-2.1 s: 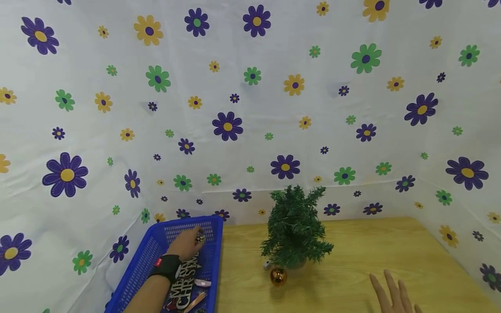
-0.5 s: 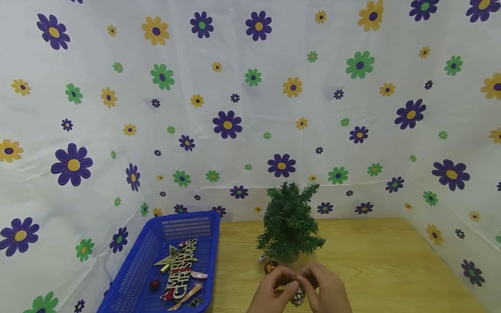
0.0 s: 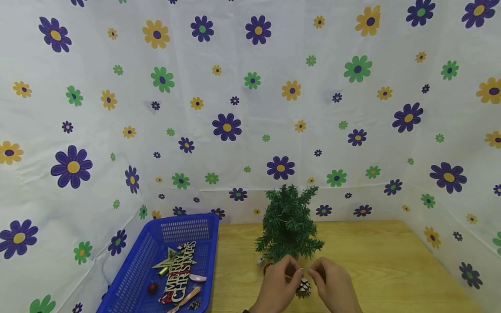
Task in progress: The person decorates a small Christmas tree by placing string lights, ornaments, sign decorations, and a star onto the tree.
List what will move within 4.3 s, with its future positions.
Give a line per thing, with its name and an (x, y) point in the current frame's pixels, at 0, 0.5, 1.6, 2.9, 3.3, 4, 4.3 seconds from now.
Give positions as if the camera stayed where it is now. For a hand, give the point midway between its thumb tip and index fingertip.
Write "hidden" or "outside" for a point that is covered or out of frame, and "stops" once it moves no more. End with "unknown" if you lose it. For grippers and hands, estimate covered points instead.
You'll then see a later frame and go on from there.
white-tipped pine cone ornament: (303, 288) (312, 264) hidden (305, 265) stops
left hand: (291, 263) (296, 242) (294, 247) (227, 262) (221, 269) (177, 252) (157, 248)
right hand: (298, 264) (304, 242) (300, 246) (330, 263) (325, 266) (327, 269) (326, 270)

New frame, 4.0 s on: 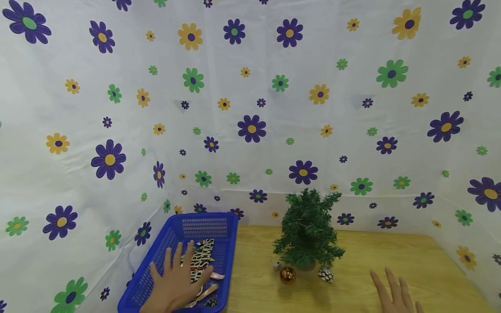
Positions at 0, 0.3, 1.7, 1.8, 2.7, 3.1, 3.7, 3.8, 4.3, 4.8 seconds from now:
small red ball ornament: hidden hidden (184, 253) (198, 246) (284, 277) (285, 290) (292, 303) (294, 301) (290, 272) (289, 248)
left hand: (198, 249) (179, 243) (187, 245) (200, 239) (278, 268) (281, 280) (286, 278) (284, 275) (280, 247) (277, 229)

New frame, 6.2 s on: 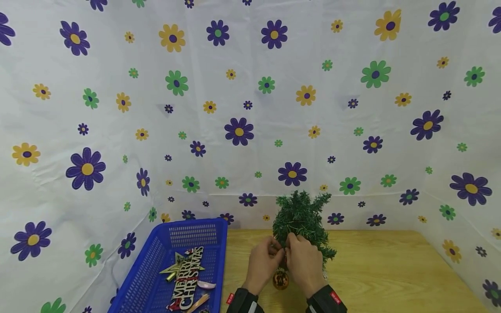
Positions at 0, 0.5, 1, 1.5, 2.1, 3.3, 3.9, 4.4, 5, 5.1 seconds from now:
pink ribbon bow ornament: (206, 284) (206, 284) (206, 284) (206, 284) (206, 284) (206, 284) (209, 290) (209, 280) (204, 260) (203, 258)
Merry Christmas sign: (186, 279) (186, 279) (186, 279) (186, 279) (186, 279) (186, 279) (186, 279) (186, 279) (195, 286) (194, 285)
left hand: (273, 243) (269, 241) (256, 248) (251, 277) (242, 280) (193, 259) (204, 278) (203, 270) (196, 248) (196, 247)
right hand: (277, 242) (280, 243) (306, 251) (332, 276) (331, 276) (335, 284) (342, 286) (342, 287) (337, 290) (336, 290)

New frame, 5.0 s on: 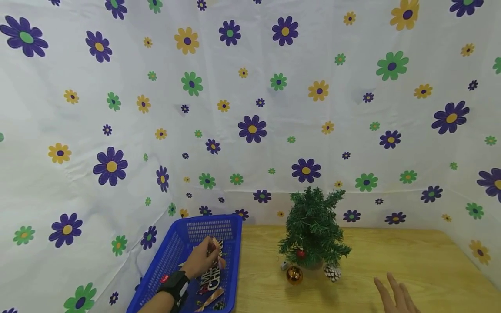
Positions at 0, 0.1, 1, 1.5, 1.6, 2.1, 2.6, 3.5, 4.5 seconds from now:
pink ribbon bow ornament: (219, 254) (219, 252) (221, 257) (217, 254) (218, 251) (224, 246) (225, 241) (256, 251) (268, 253)
Merry Christmas sign: (211, 272) (210, 271) (205, 274) (208, 276) (212, 270) (213, 262) (216, 251) hidden (207, 282)
left hand: (212, 242) (211, 241) (212, 244) (216, 250) (219, 258) (215, 251) (212, 249) unknown
right hand: (353, 287) (351, 287) (221, 249) (217, 251) (216, 251) (219, 247) (221, 241) (246, 250) (272, 247)

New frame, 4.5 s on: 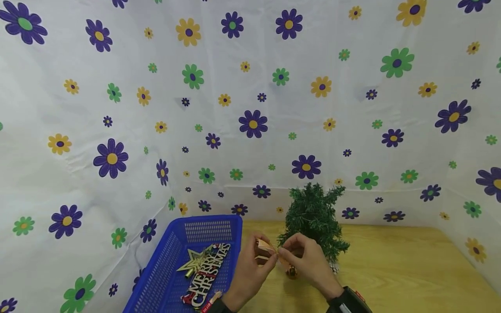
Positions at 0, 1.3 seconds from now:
pink ribbon bow ornament: (268, 248) (287, 266)
left hand: (265, 242) (277, 251)
right hand: (271, 242) (279, 250)

